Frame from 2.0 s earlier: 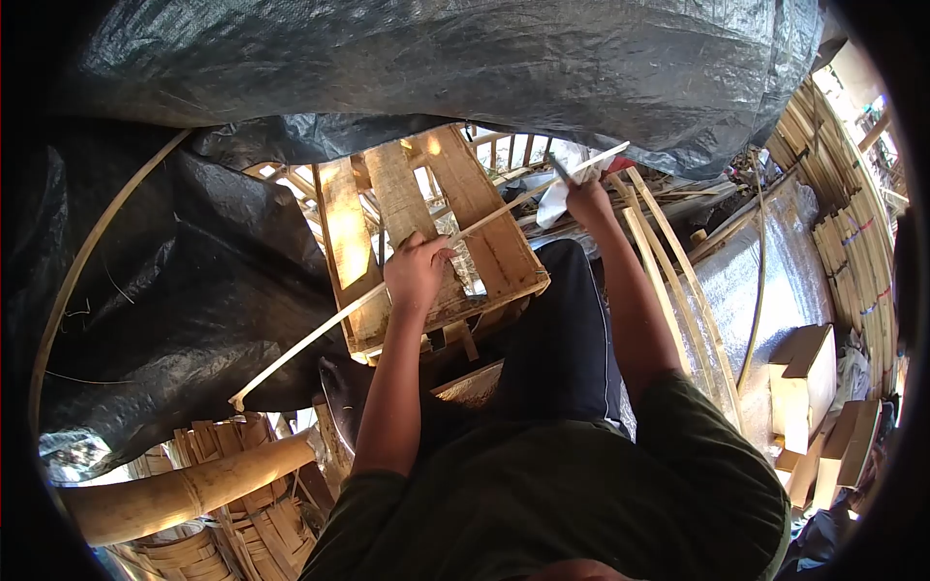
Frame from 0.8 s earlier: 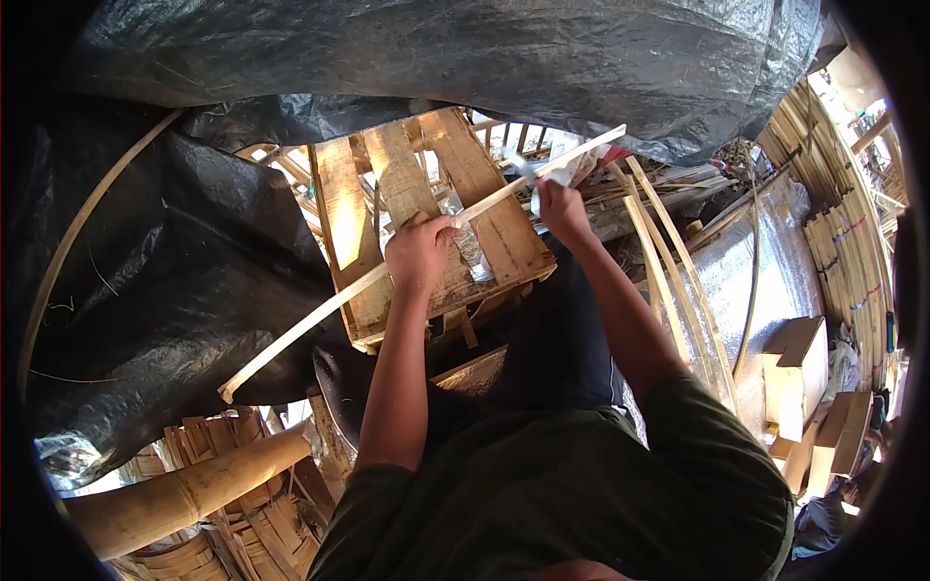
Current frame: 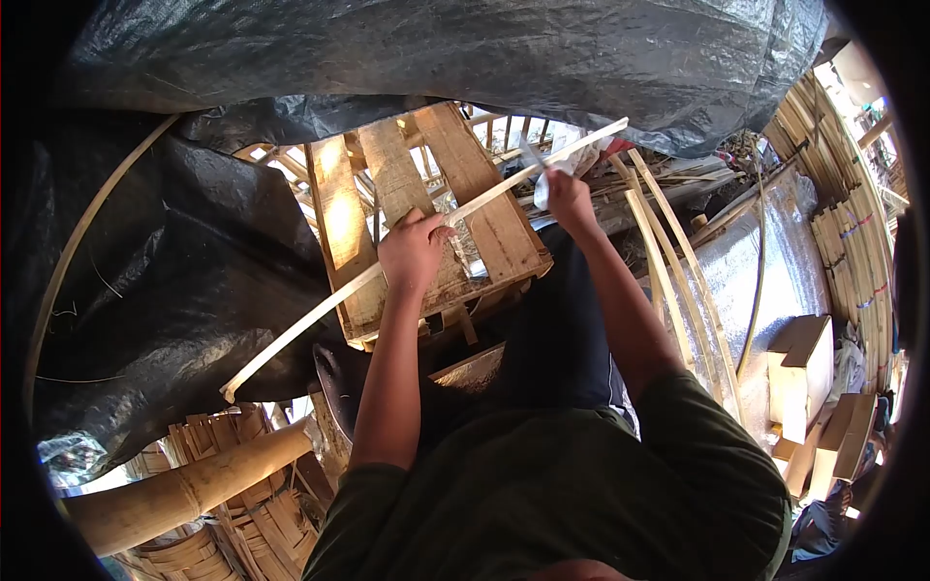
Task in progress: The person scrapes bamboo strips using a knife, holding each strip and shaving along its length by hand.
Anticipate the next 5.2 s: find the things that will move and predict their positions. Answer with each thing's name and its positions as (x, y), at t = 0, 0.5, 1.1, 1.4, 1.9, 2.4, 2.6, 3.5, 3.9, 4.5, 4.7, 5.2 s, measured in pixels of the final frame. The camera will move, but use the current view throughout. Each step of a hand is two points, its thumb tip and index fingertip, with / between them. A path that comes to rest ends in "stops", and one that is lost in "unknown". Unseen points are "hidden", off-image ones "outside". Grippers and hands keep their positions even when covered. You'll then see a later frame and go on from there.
long pale bamboo strip: (448, 219) (448, 220) (452, 218) (450, 219) (449, 220) (450, 219) (452, 219) (450, 220) (449, 222) (415, 241) (417, 233) (428, 225)
knife with pink handle: (545, 167) (533, 175) (584, 260) (601, 190) (603, 217) (610, 251) (606, 240) (532, 168) (537, 167) (546, 163) (553, 154) (542, 161)
left hand: (454, 227)/(440, 218) (453, 227)/(439, 217) (450, 227)/(440, 217) (450, 228)/(438, 217) (449, 229)/(437, 216) (450, 228)/(440, 217) (450, 227)/(440, 218) (450, 229)/(442, 222) (445, 230)/(445, 225) (409, 249)/(406, 239) (416, 241)/(413, 230) (418, 234)/(419, 227)
right hand: (552, 170)/(554, 181) (545, 177)/(550, 195) (595, 262)/(584, 282) (603, 196)/(584, 198) (607, 222)/(596, 236) (617, 254)/(601, 268) (609, 248)/(591, 256) (541, 165)/(549, 186) (539, 170)/(547, 184) (547, 166)/(550, 182) (555, 156)/(558, 172) (535, 165)/(545, 177)

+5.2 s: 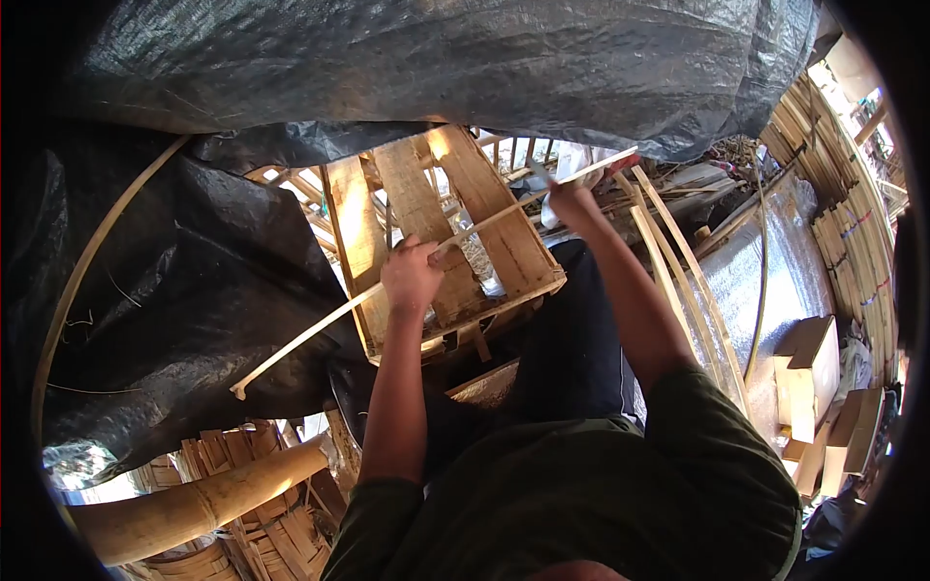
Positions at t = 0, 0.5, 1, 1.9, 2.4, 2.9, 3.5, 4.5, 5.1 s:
knife with pink handle: (551, 182) (539, 188) (541, 193) (547, 188) (550, 195) (524, 203) (539, 193) (540, 192) (500, 217)
right hand: (545, 186)/(554, 197) (531, 185)/(541, 203) (551, 200)/(552, 206) (547, 200)/(546, 204) (557, 219)/(558, 209) (539, 213)/(538, 210) (544, 198)/(553, 220) (537, 207)/(530, 187) (502, 229)/(508, 225)

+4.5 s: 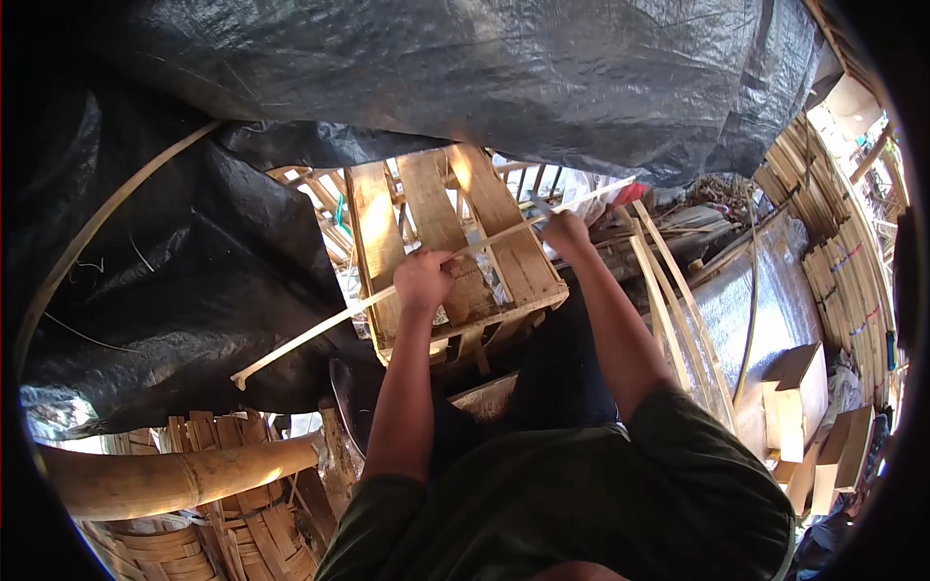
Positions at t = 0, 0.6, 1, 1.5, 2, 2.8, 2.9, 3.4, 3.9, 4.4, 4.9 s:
long pale bamboo strip: (456, 254) (451, 258) (446, 266) (442, 266) (463, 250) (456, 251) (454, 252) (450, 256) (452, 254) stops
knife with pink handle: (549, 212) (511, 233) (543, 227) (557, 226) (565, 212) (542, 222) (517, 241) (549, 208) (530, 203) (549, 210) (575, 195)
right hand: (546, 225)/(540, 208) (512, 243)/(518, 241) (544, 243)/(549, 238) (560, 229)/(562, 225) (568, 210)/(569, 230) (544, 228)/(547, 244) (527, 249)/(540, 254) (547, 214)/(542, 233) (529, 205)/(529, 224) (550, 213)/(551, 220) (568, 199)/(571, 214)

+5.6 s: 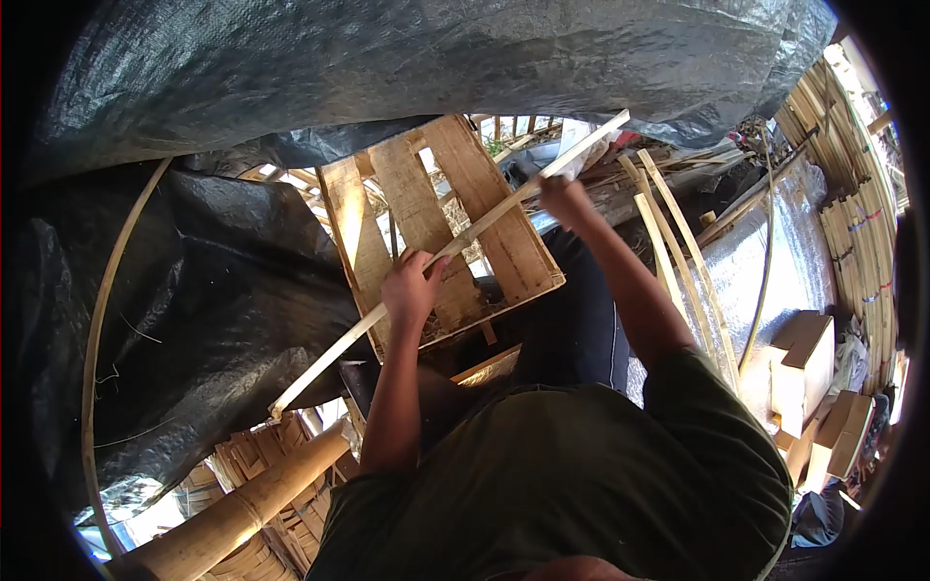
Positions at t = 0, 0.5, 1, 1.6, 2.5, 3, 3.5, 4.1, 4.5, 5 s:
knife with pink handle: (542, 177) (547, 221) (603, 210) (617, 236) (568, 164) (563, 166) (560, 175) (544, 182) (573, 171) (576, 170)
right hand: (535, 194)/(544, 178) (554, 224)/(561, 245) (602, 214)/(589, 218) (618, 237)/(608, 247) (571, 167)/(570, 189) (560, 164)/(570, 181) (559, 176)/(565, 193) (543, 185)/(551, 194) (571, 176)/(574, 188) (576, 173)/(576, 187)

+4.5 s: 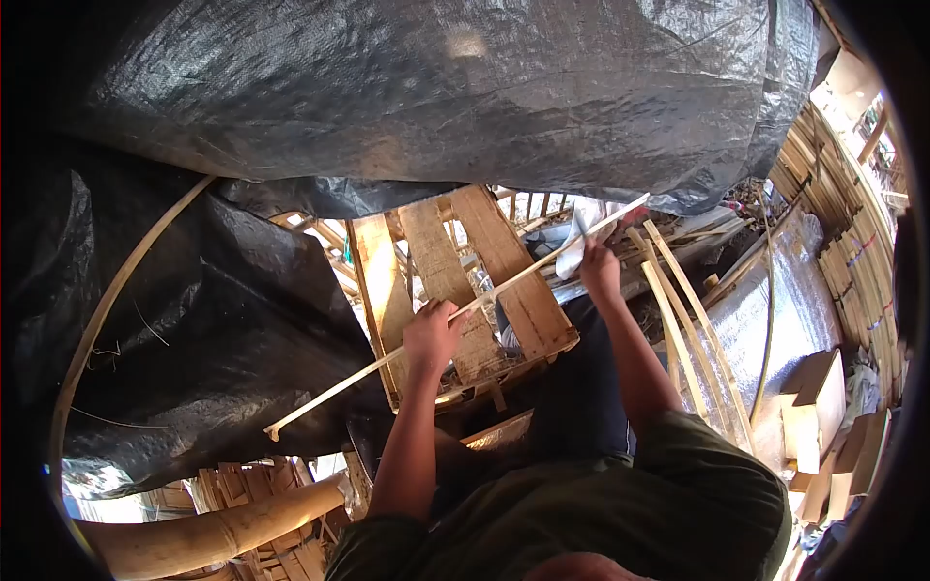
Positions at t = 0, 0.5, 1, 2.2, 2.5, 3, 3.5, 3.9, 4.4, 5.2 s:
long pale bamboo strip: (465, 309) (466, 307) (466, 310) (468, 308) (467, 309) (474, 330) (501, 302) (514, 295) (510, 297) (531, 287)
knife with pink handle: (586, 237) (588, 237) (562, 251) (576, 238) (538, 253) (562, 244) (600, 219) (568, 267) (553, 266) (588, 249)
left hand: (467, 313)/(451, 313) (470, 315)/(453, 318) (469, 310)/(451, 313) (471, 313)/(451, 314) (467, 316)/(457, 317) (454, 353)/(451, 344) (439, 352)/(431, 350) (467, 330)/(454, 331) (469, 326)/(453, 327) (497, 312)/(480, 313)
right hand: (584, 241)/(586, 253) (588, 239)/(588, 253) (561, 249)/(567, 261) (573, 237)/(577, 255) (542, 256)/(553, 264) (552, 251)/(560, 269) (591, 218)/(593, 239) (576, 272)/(571, 278) (557, 263)/(563, 276) (586, 251)/(588, 267)

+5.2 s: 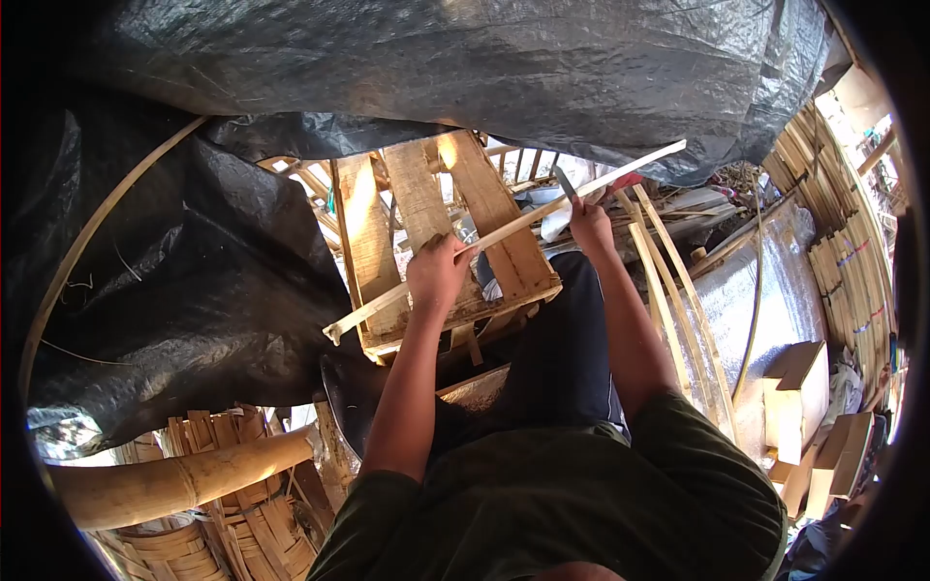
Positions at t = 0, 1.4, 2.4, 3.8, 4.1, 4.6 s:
long pale bamboo strip: (513, 227) (514, 227) (516, 226) (508, 231) (507, 239) (490, 247)
knife with pink handle: (574, 198) (561, 204) (555, 210) (574, 207) (557, 202) (527, 204)
left hand: (477, 250)/(459, 250) (478, 250)/(456, 252) (475, 252)/(456, 253) (474, 253)/(454, 257) (471, 260)/(454, 262) (432, 303)/(435, 283)
right hand: (572, 198)/(574, 216) (560, 202)/(561, 222) (556, 207)/(555, 230) (568, 212)/(575, 232) (548, 206)/(557, 223) (522, 214)/(538, 228)

